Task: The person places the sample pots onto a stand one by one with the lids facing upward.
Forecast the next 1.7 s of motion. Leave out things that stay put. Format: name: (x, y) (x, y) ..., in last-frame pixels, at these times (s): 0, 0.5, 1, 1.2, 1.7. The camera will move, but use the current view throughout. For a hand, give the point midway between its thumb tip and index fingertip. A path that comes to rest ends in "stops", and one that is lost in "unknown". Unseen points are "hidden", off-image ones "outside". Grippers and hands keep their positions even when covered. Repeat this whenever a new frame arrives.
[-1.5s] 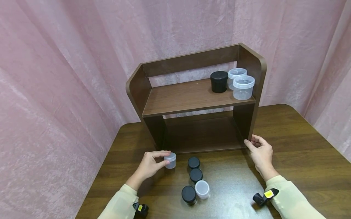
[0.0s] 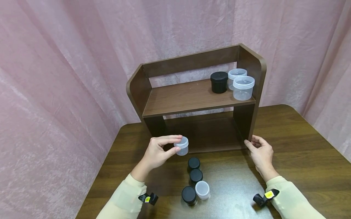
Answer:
small clear plastic pot: (182, 146) (189, 134) (194, 121) (198, 114) (208, 100)
left hand: (179, 145) (186, 132) (191, 119) (196, 112) (207, 96)

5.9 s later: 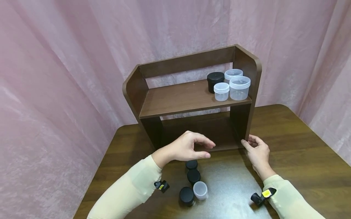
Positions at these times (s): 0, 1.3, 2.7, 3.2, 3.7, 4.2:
small clear plastic pot: (200, 190) (202, 185) (203, 169) (203, 169) (204, 168) (205, 165)
left hand: (210, 151) (204, 182) (203, 169) (203, 169) (204, 168) (206, 162)

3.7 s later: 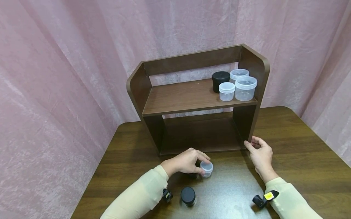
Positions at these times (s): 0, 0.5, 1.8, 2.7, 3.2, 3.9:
small clear plastic pot: (206, 168) (207, 166) (210, 154) (199, 115) (199, 101) (205, 90)
left hand: (206, 168) (208, 162) (207, 152) (195, 113) (197, 97) (203, 86)

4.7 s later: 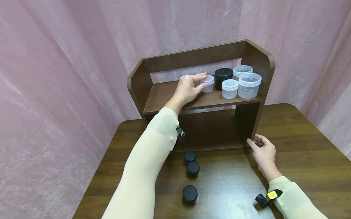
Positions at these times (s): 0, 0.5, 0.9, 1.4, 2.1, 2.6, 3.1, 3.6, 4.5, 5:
left hand: (206, 80) (206, 80) (205, 80) (205, 80) (196, 72) (194, 90) (190, 132) (186, 168) (189, 194) (187, 191)

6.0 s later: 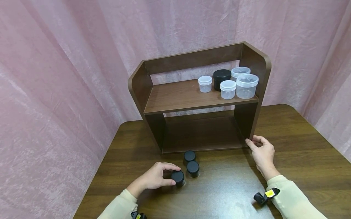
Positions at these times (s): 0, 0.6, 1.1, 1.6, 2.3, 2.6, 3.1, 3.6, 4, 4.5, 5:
small black plastic pot: (178, 178) (178, 178) (178, 177) (179, 174) (179, 171) (180, 171) (180, 170) (180, 168) (181, 166) (179, 161) (178, 158)
left hand: (177, 176) (177, 178) (177, 176) (178, 172) (179, 168) stops

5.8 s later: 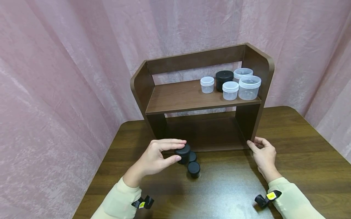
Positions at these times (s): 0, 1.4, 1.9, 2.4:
small black plastic pot: (183, 154) (199, 108) (205, 97) (209, 94)
left hand: (181, 151) (198, 107) (204, 95) (208, 92)

